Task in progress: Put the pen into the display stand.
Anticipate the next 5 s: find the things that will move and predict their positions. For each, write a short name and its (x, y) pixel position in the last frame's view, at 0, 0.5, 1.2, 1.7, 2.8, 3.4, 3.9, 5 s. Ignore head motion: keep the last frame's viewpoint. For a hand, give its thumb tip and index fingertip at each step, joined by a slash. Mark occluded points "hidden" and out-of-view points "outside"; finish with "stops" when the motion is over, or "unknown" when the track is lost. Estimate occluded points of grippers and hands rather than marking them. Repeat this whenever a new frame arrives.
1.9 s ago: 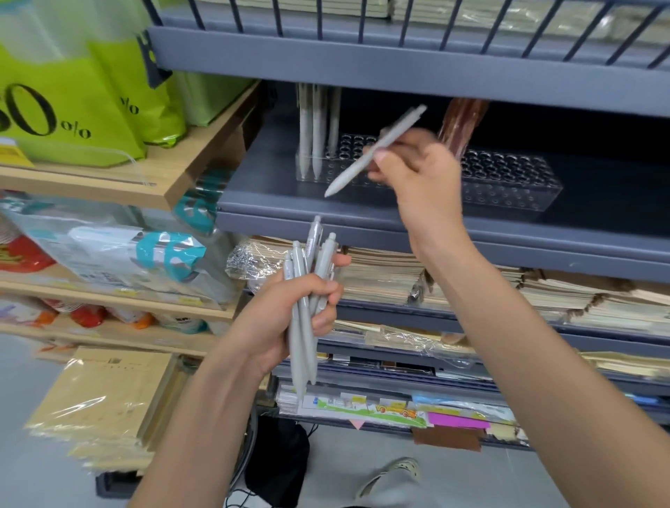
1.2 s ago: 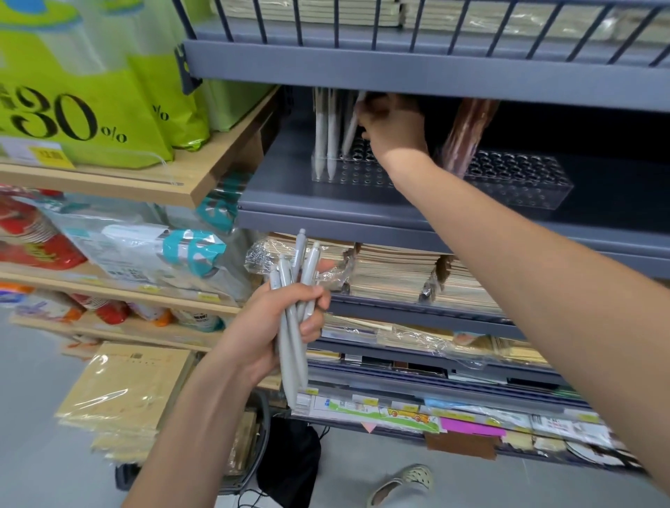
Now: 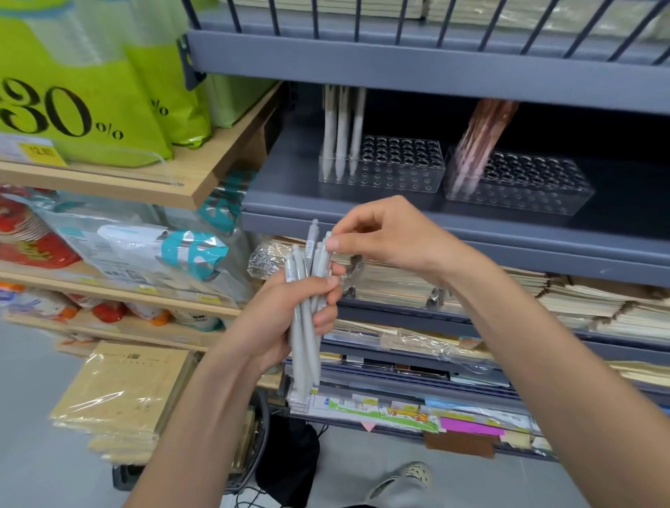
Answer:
bunch of grey pens: (306, 314) (309, 285) (297, 282) (288, 285) (285, 289) (291, 294) (319, 292) (304, 289)
grey pen: (320, 274) (339, 246) (398, 132) (361, 131) (357, 138) stops
grey pen: hidden hidden (312, 285) (305, 285) (303, 288) (313, 297) (353, 276) (408, 115)
left hand: (341, 281)/(346, 273) (323, 252)/(324, 247) (315, 246)/(330, 247) (304, 246)/(311, 247) (298, 249)/(309, 253) (314, 253)/(322, 256) (347, 248)/(362, 253) (319, 240)/(343, 250)
right hand: (327, 246)/(331, 246) (361, 209)/(355, 207) (408, 143)/(412, 128) (372, 99)/(383, 117) (359, 121)/(364, 125) (337, 178)/(343, 187) (358, 216)/(359, 225) (415, 122)/(410, 123)

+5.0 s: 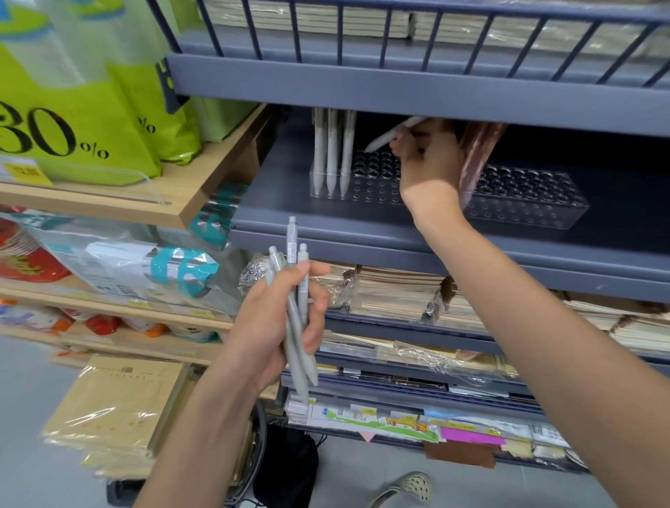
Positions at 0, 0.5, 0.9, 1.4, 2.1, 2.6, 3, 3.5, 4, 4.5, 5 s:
bunch of grey pens: (293, 312) (298, 320) (287, 319) (302, 319) (292, 310) (275, 310) (280, 310) (285, 311) (295, 314) (292, 321) (282, 326)
grey pen: (398, 132) (364, 140) (363, 141) (361, 140) (361, 140) hidden hidden hidden hidden hidden hidden
grey pen: (304, 285) (307, 293) (298, 292) (321, 286) (374, 193) (374, 140) (360, 145) (359, 142) (359, 142) (359, 142) hidden
grey pen: hidden hidden hidden hidden (299, 265) (281, 265) (293, 269) (301, 266) (346, 218) (400, 138) (361, 146)
left hand: (308, 261)/(332, 271) (309, 268)/(324, 282) (295, 268)/(316, 276) (319, 265)/(337, 274) (303, 258)/(314, 271) (291, 262)/(290, 275) (293, 258)/(305, 265) (297, 253)/(303, 266) (313, 263)/(320, 273) (301, 276)/(300, 279) (297, 265)/(294, 279)
right hand: (406, 138)/(401, 139) (376, 118)/(376, 123) (377, 123)/(379, 129) (328, 253)/(331, 256) (381, 186)/(373, 187) (397, 130)/(387, 132) (367, 131)/(369, 136) (314, 197)/(321, 209) (348, 216)/(346, 213) (403, 151)/(398, 137) (363, 134)/(368, 135)

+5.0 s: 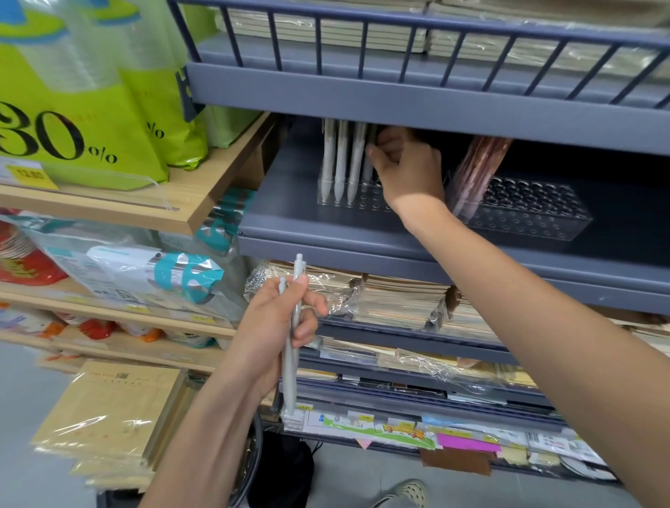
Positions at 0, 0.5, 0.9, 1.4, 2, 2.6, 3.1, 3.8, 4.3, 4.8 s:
bunch of grey pens: (290, 335) (291, 336) (295, 333) (309, 325) hidden hidden hidden hidden hidden hidden
grey pen: (295, 309) (300, 307) (307, 293) (319, 289) (367, 206) (378, 158) (371, 166) stops
grey pen: hidden hidden (290, 340) (306, 335) (295, 328) (286, 315) (280, 302) (362, 237) (422, 185) (408, 145)
left hand: (306, 273)/(302, 287) (301, 276)/(306, 289) (305, 276)/(305, 287) (318, 268)/(325, 280) (305, 264)/(318, 270) (283, 267)/(299, 258) (277, 271)/(293, 260) (341, 272)/(349, 266) (333, 245)/(335, 229) (336, 256)/(319, 225)
right hand: (372, 144)/(376, 144) (375, 154)/(377, 153) (337, 213)/(339, 219) (332, 253)/(329, 247) (364, 212)/(359, 205) (382, 141)/(386, 149) (370, 160)/(377, 159) (384, 207)/(379, 203) (410, 196)/(412, 189) (416, 150)/(408, 150)

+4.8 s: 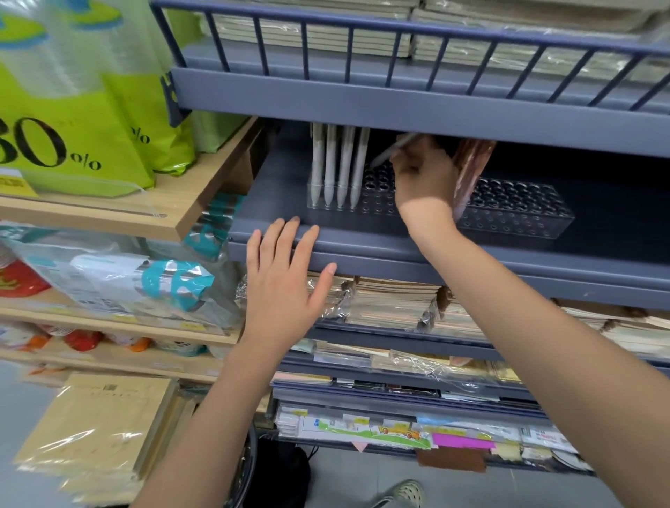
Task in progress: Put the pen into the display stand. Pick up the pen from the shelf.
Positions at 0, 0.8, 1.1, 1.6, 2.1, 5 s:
grey pen: (396, 148) (372, 156) (372, 156) (379, 153) hidden hidden
left hand: (327, 259)/(310, 228) (326, 260)/(309, 229) (327, 262)/(311, 231) (305, 326)/(324, 328) outside outside
right hand: (404, 153)/(396, 152) (388, 148)/(386, 148) (387, 142)/(386, 144) (492, 331)/(479, 329) outside outside

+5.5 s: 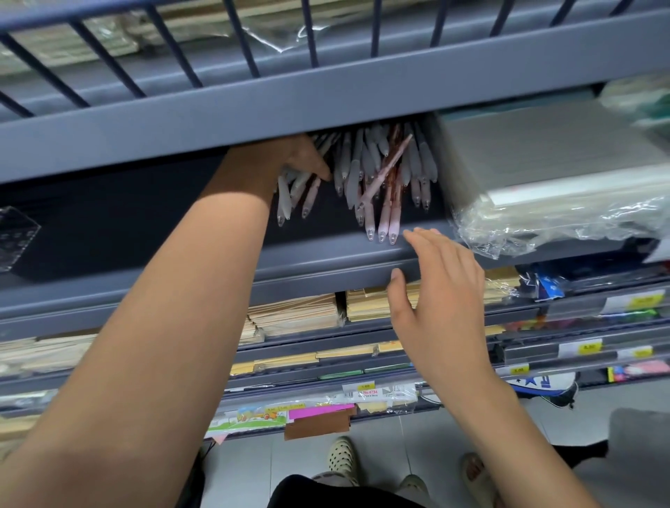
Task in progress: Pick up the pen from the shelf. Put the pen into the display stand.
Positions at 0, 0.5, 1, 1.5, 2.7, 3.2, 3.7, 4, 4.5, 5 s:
bunch of grey and pink pens: (300, 178) (298, 169) (284, 170) (265, 172) (255, 179) (230, 201) (141, 312) outside outside outside
pink pen: (397, 191) (397, 191) (392, 177) (392, 165) (386, 173) (378, 182) (292, 243) (153, 318) outside outside
pink pen: hidden hidden hidden hidden hidden hidden (173, 268) (8, 381) outside outside
left hand: (324, 185)/(293, 180) (303, 181)/(300, 178) (287, 185)/(282, 184) (273, 190)/(265, 189) (266, 204)/(244, 205) (254, 199)/(249, 198) (175, 322)/(189, 293) (44, 456)/(53, 408) outside outside
right hand: (400, 273)/(407, 235) (380, 231)/(393, 234) (384, 203)/(395, 219) (367, 177)/(387, 182) (367, 172)/(398, 201) (368, 176)/(367, 198) (287, 263)/(295, 285) (157, 365)/(145, 362) outside outside

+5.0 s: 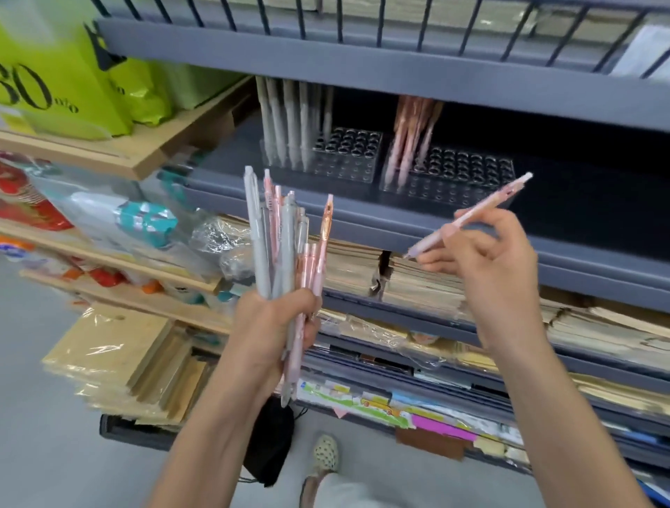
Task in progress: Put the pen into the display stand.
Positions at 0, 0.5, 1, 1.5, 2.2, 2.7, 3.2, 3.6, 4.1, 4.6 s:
bunch of grey and pink pens: (286, 281) (293, 234) (291, 227) (298, 222) (318, 222) (312, 226) (311, 229) (342, 243) (343, 251) (332, 242)
pink pen: (469, 216) (491, 143) (434, 141) (429, 142) (421, 135) hidden hidden hidden hidden hidden
pink pen: (322, 251) (329, 220) (332, 216) (337, 207) (440, 160) (426, 146) (421, 140) (425, 135) stops
pink pen: (270, 220) (286, 192) (300, 169) (301, 166) (321, 168) (315, 170) (315, 175) (356, 187) (434, 156) (446, 143)
left hand: (323, 307)/(314, 288) (313, 269)/(309, 258) (307, 258)/(311, 248) (319, 251)/(321, 238) (345, 248)/(342, 238) (335, 258)/(342, 240) (339, 258)/(337, 243) (357, 293)/(367, 267) (364, 299)/(372, 274) (353, 280)/(357, 261)
right hand: (451, 223)/(456, 217) (473, 154)/(486, 135) (451, 130)/(448, 140) (430, 132)/(438, 127) (454, 150)/(446, 151) (437, 116)/(439, 124) (427, 127)/(431, 140) (379, 156)/(373, 158) (466, 126)/(459, 128) (477, 118)/(464, 132)

